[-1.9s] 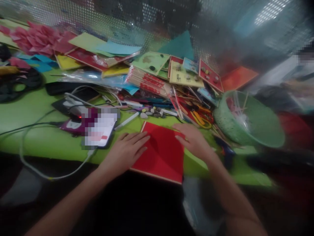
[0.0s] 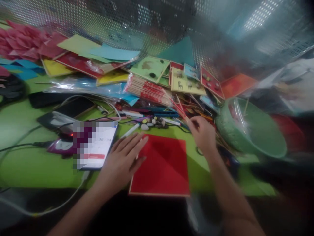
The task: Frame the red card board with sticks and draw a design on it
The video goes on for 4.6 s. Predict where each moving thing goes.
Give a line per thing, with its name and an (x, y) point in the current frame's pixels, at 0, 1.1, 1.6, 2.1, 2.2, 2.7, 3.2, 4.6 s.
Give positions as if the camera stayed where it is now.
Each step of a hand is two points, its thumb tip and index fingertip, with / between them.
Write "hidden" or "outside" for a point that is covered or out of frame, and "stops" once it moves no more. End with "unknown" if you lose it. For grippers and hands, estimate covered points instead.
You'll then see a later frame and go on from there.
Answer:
wooden stick: (184, 114) (185, 138) (196, 130) (189, 120) (187, 122) (183, 126) (168, 106) (158, 137)
wooden stick: (184, 114) (183, 136) (195, 128) (188, 119) (187, 121) (183, 122) (180, 114) (170, 114)
clear and red plastic stick wrapper: (183, 113) (171, 145) hidden hidden hidden hidden hidden hidden
left hand: (142, 154)/(149, 137) (164, 150)/(158, 160) unknown
right hand: (190, 121)/(189, 123) (175, 144)/(173, 145) (224, 119)/(218, 122) (212, 117)/(206, 117) (210, 118)/(204, 119) (208, 120)/(203, 116) (194, 118)/(192, 115) (168, 139)/(164, 140)

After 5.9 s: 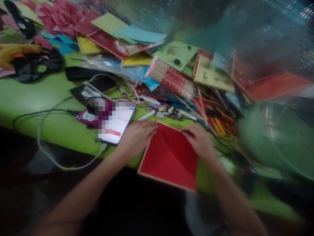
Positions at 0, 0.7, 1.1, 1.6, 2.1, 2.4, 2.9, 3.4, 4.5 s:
wooden stick: (172, 127) (176, 129) (180, 130) (180, 129) (179, 129) (180, 128) (184, 127) (205, 128) hidden
yellow-handled cutters: (219, 125) (219, 125) (219, 125) (219, 125) (219, 125) (219, 125) hidden hidden (225, 118)
left hand: (155, 130)/(159, 128) (157, 132)/(162, 125) (157, 132)/(160, 124) (157, 132)/(161, 125) (157, 133)/(162, 125) (157, 133)/(162, 125) (160, 132)/(164, 122) (205, 126)/(208, 124) (196, 103)/(195, 105)
right hand: (184, 132)/(180, 133) (190, 128)/(186, 128) (204, 138)/(202, 138) (202, 135)/(200, 137) (201, 135)/(199, 136) (201, 135)/(199, 136) (206, 132)/(206, 133) (215, 128)/(215, 128) (219, 119)/(223, 112)

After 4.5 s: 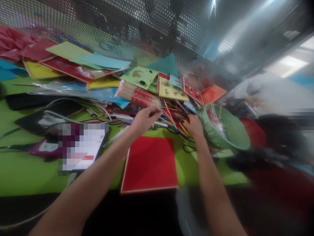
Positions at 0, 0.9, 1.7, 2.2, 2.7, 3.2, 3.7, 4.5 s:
wooden stick: hidden (161, 117) (162, 119) (161, 122) (161, 125) (161, 129) (154, 136) (156, 137)
yellow-handled cutters: (188, 121) (170, 123) (171, 124) (179, 120) (187, 119) (192, 123) stops
left hand: (162, 114)/(162, 115) (162, 118)/(163, 119) (162, 120)/(163, 123) (162, 118)/(164, 119) (158, 120)/(167, 114) (157, 126)/(160, 125) (137, 128)/(139, 128) (139, 134)/(140, 135)
right hand: (185, 123)/(187, 117) (166, 128)/(163, 119) (166, 128)/(163, 123) (174, 123)/(172, 117) (183, 118)/(181, 114) (170, 133)/(169, 135) (170, 137)/(169, 139) (174, 135)/(173, 136)

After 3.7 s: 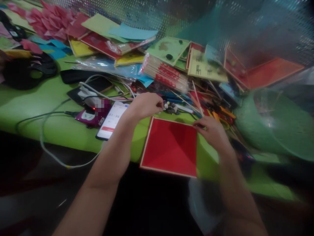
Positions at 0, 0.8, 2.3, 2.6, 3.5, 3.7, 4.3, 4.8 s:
blue hot glue gun: (244, 156) (244, 156) (244, 156) (247, 157) (252, 144) (227, 127) (174, 122) (169, 120)
left hand: (159, 109)/(161, 110) (160, 116)/(161, 118) (147, 138)/(155, 129) (147, 144)/(159, 131) (149, 144)/(155, 138) stops
right hand: (194, 125)/(192, 126) (199, 123)/(197, 124) (252, 151)/(253, 151) (241, 160)/(255, 161) (252, 157)/(239, 149) (221, 149)/(218, 138) (173, 128)/(173, 131) (169, 126)/(175, 133)

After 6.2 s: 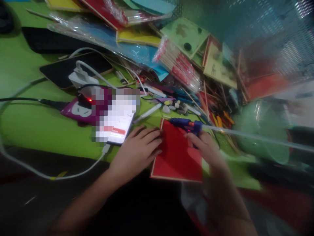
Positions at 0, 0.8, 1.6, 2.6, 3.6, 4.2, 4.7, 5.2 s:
blue hot glue gun: (190, 126) (194, 128) (197, 128) (197, 129) (199, 130) (197, 130) (198, 130) (202, 132)
right hand: (186, 132)/(185, 139) (190, 135)/(191, 142) (192, 134)/(187, 133) (192, 136)/(191, 139) (194, 136)/(192, 139) (192, 136)/(190, 138) (194, 137)/(192, 140) (197, 138)/(196, 143)

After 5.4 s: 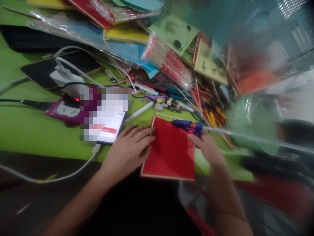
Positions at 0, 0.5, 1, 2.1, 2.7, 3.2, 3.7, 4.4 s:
blue hot glue gun: (192, 127) (200, 131) (195, 129) hidden (195, 130) (199, 131) (200, 132) (201, 134)
right hand: (188, 134)/(187, 138) (196, 137)/(199, 145) (191, 134)/(187, 136) unknown

